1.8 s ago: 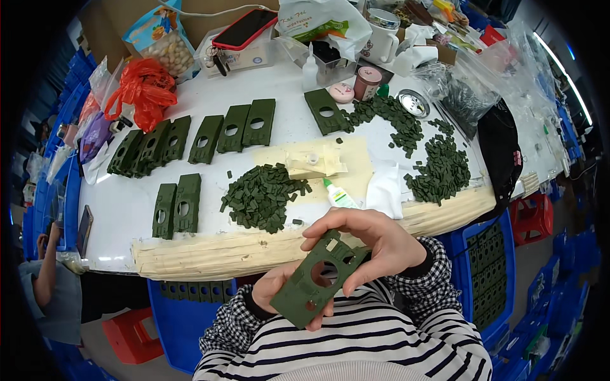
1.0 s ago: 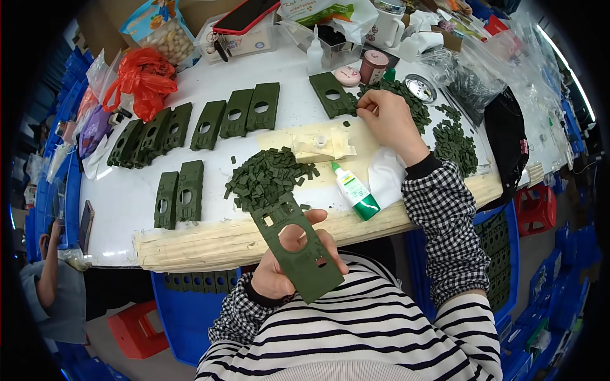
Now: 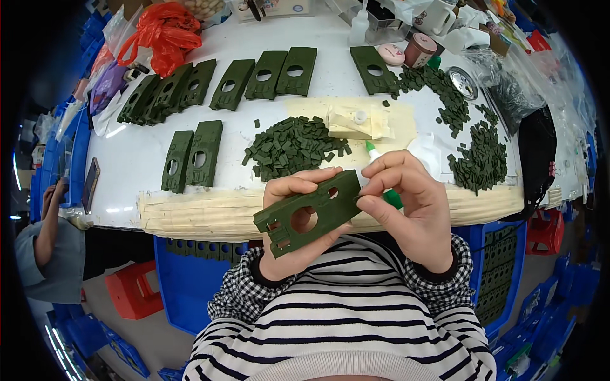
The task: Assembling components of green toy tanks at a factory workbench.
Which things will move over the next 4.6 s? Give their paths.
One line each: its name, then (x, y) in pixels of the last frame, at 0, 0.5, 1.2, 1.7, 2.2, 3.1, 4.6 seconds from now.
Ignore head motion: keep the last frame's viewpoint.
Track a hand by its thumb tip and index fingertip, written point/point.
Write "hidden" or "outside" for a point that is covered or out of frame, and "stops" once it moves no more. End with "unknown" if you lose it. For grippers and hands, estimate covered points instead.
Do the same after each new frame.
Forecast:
green toy tank hull: (311, 212) (318, 218) (318, 221) (319, 222) (319, 224) (278, 205) (275, 211)
small green hatch piece: (360, 197) (347, 200) (345, 200) (345, 201) (345, 202) hidden hidden
left hand: (349, 228)/(316, 185) (358, 229)/(327, 191) (360, 228)/(327, 193) (364, 228)/(328, 195) (364, 231)/(329, 196) (316, 226)/(270, 176) (318, 242)/(271, 188)
right hand: (364, 202)/(366, 191) (353, 204)/(356, 199) (352, 205)/(359, 199) (352, 205)/(361, 201) (352, 207)/(364, 202) (357, 179)/(364, 174) outside

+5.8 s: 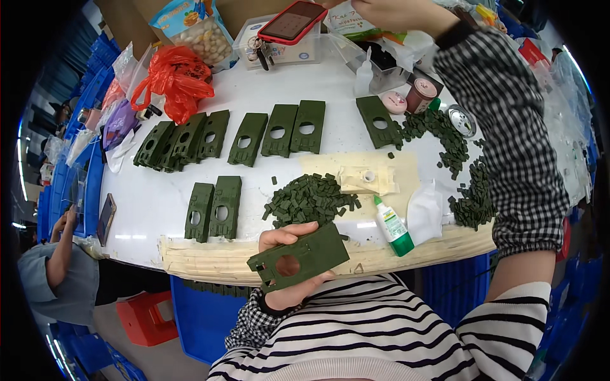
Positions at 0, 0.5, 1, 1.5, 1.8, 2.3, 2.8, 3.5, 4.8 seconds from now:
green toy tank hull: (300, 259) (302, 262) (302, 261) (295, 264) (294, 262) (292, 262) (296, 261) (322, 252) (307, 254)
small green plastic piece: hidden hidden hidden hidden hidden hidden hidden (383, 229) (380, 243)
left hand: (334, 275)/(295, 238) (336, 278)/(299, 242) (336, 279)/(301, 242) (329, 285)/(290, 244) (328, 283)/(286, 242) (325, 283)/(282, 242) (328, 286)/(289, 240) (348, 278)/(320, 225) (324, 279)/(293, 213)
right hand: (350, 12)/(332, 1) (326, 22)/(313, 14) outside (370, 259)/(366, 247) (351, 252)/(348, 238) (350, 253)/(349, 244) (395, 238)/(384, 227) (387, 238)/(378, 218) (384, 248)/(381, 241)

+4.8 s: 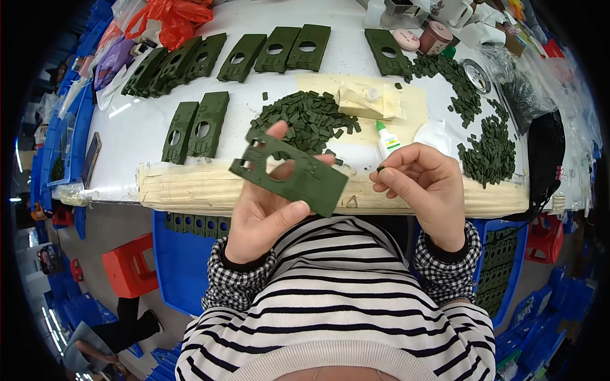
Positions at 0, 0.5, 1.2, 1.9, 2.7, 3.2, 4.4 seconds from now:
green toy tank hull: (291, 172) (353, 195) (350, 191) (347, 191) (353, 210) (314, 189) (313, 171)
small green plastic piece: (380, 170) (371, 183) (349, 179) (345, 180) hidden hidden hidden
left hand: (310, 204)/(279, 126) (356, 231)/(351, 158) (360, 231)/(353, 157) (361, 229)/(354, 160) (319, 191)/(359, 192) (329, 232)/(315, 146) (315, 195)/(317, 135)
right hand: (384, 176)/(381, 168) (376, 189)/(375, 184) (357, 186)/(362, 182) (356, 186)/(365, 183) (386, 235)/(389, 160) (450, 157)/(463, 142) (417, 178)/(417, 164)

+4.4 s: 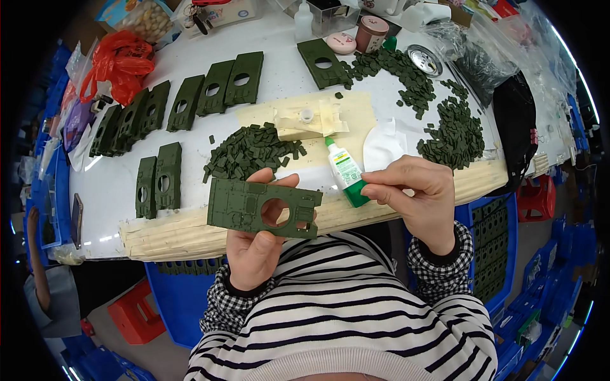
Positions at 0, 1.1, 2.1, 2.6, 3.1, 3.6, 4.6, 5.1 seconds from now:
small green plastic piece: (363, 184) (318, 222) (317, 222) (311, 218) hidden hidden hidden hidden
left hand: (266, 232)/(263, 169) (281, 229)/(274, 167) (288, 232)/(276, 169) (281, 232)/(266, 168) (285, 235)/(265, 169) (282, 233)/(263, 169) (261, 224)/(273, 163) (266, 229)/(282, 166)
right hand: (370, 189)/(366, 176) (327, 227)/(331, 221) (328, 226)/(336, 218) (330, 236)/(328, 215) (328, 232)/(325, 216) (327, 230)/(320, 216) (336, 236)/(336, 210) (321, 264)/(310, 242)

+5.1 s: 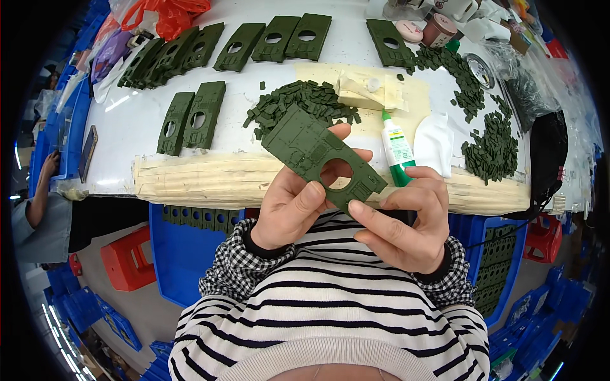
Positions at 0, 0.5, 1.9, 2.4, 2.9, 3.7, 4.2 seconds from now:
green toy tank hull: (322, 160) (321, 162) (361, 206) (365, 180) (174, 129) (152, 129) (156, 118)
left hand: (316, 183)/(339, 126) (321, 193)/(342, 131) (330, 176)/(388, 205) (347, 244)/(312, 153) (191, 164)/(151, 153) (153, 146)/(148, 142) (175, 120)/(162, 127)
right hand: (356, 236)/(355, 209) (354, 239)/(353, 209) (427, 176)/(397, 170) (420, 164)/(410, 166) (421, 158)/(406, 147) (422, 165)/(409, 164) (423, 174)/(411, 173)

